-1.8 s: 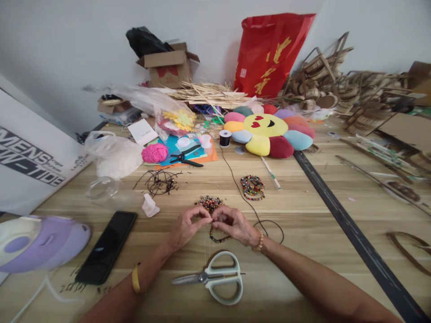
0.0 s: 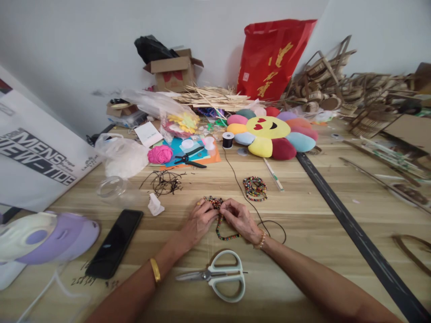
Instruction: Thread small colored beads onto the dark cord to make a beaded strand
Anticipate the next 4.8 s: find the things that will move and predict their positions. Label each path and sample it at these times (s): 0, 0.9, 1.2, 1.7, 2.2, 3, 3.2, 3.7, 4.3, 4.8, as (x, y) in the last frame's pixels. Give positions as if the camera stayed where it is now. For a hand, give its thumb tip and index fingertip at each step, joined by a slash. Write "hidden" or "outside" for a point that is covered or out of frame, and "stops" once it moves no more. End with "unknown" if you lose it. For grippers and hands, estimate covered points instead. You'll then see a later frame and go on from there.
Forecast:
right hand: (220, 210)/(223, 214) (220, 210)/(223, 214) (220, 214)/(221, 214) (219, 215)/(220, 218) (219, 215)/(221, 218) (218, 216)/(221, 219) (217, 216)/(220, 219) stops

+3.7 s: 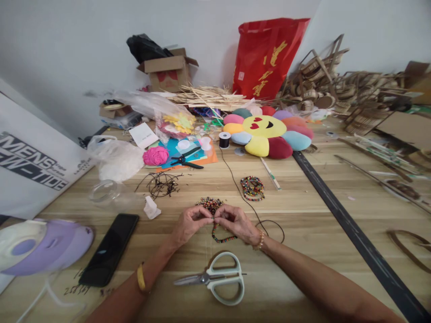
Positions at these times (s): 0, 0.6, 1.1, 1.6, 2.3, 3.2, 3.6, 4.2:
multicolored beaded strand: (218, 240) (217, 239) (217, 241) (217, 241) (216, 242) (223, 242) (217, 244) (202, 241)
right hand: (214, 220)/(217, 222) (215, 221)/(217, 221) (215, 221)/(216, 224) (213, 219)/(217, 221) (215, 222)/(218, 223) (251, 234)/(249, 239) (232, 229)/(232, 234) (211, 223)/(210, 227)

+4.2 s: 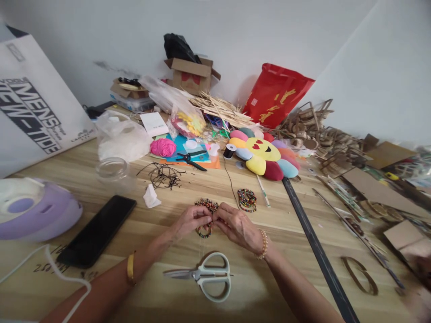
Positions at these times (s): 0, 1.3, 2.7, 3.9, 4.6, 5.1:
multicolored beaded strand: (204, 236) (203, 235) (229, 217) (229, 219) (208, 232) (208, 231)
left hand: (216, 220)/(211, 223) (215, 220)/(210, 222) (202, 200)/(199, 202) (201, 200)/(198, 201) (217, 219)/(212, 223) (217, 226)/(211, 228)
right hand: (215, 221)/(213, 224) (218, 221)/(215, 219) (243, 213)/(243, 219) (237, 218)/(235, 223) (223, 226)/(221, 232) (217, 228)/(217, 231)

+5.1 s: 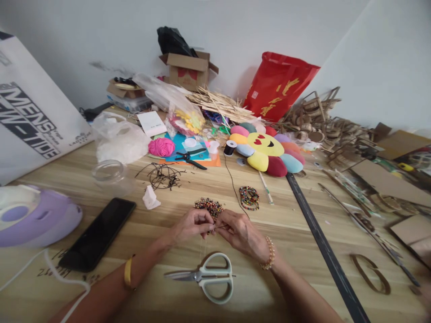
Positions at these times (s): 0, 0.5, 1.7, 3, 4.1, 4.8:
multicolored beaded strand: (207, 232) (216, 226) (213, 220) (210, 219) (216, 220) (218, 215)
left hand: (217, 228)/(211, 229) (216, 227)/(211, 230) (214, 222)/(210, 226) (213, 221)/(206, 220) (211, 217)/(212, 220) (210, 213)/(208, 216)
right hand: (217, 229)/(217, 232) (222, 223)/(220, 228) (216, 220)/(212, 223) (215, 221)/(213, 222) (219, 213)/(215, 218) (222, 212)/(221, 214)

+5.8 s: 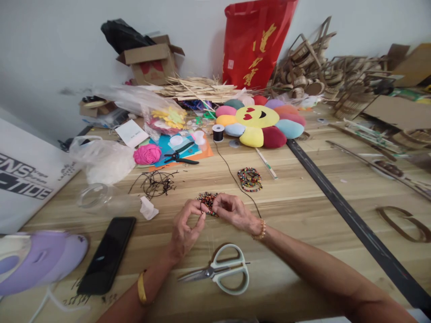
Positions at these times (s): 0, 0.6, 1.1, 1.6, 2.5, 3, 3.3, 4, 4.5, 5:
multicolored beaded strand: (211, 212) (208, 216) (209, 218) (208, 217) (211, 221) (213, 221) (214, 223) (213, 221) stops
left hand: (204, 213)/(202, 218) (206, 212)/(204, 213) (208, 214)/(207, 216) (210, 217)/(210, 222) (208, 215)/(210, 218) (205, 219)/(210, 219) (205, 220)/(211, 220) (207, 218)/(209, 220) (204, 215)/(207, 217) (204, 216)/(207, 217)
right hand: (212, 209)/(217, 212) (213, 213)/(209, 215) (211, 218)/(210, 219) (211, 221)/(212, 226) (210, 213)/(212, 217) (209, 212)/(214, 216) (208, 212)/(213, 215) (209, 213)/(211, 219) (211, 216)/(206, 216) (212, 215)/(208, 217)

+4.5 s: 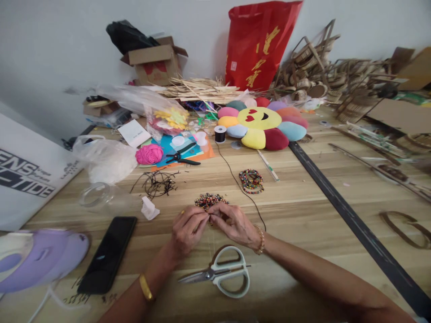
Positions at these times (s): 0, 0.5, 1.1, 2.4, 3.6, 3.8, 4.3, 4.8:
multicolored beaded strand: (212, 223) (212, 222) (212, 220) (216, 222) (214, 223) (210, 216) (208, 214) (208, 219)
right hand: (212, 217)/(208, 218) (213, 217)/(209, 219) (214, 215)/(210, 215) (210, 215)/(214, 219) stops

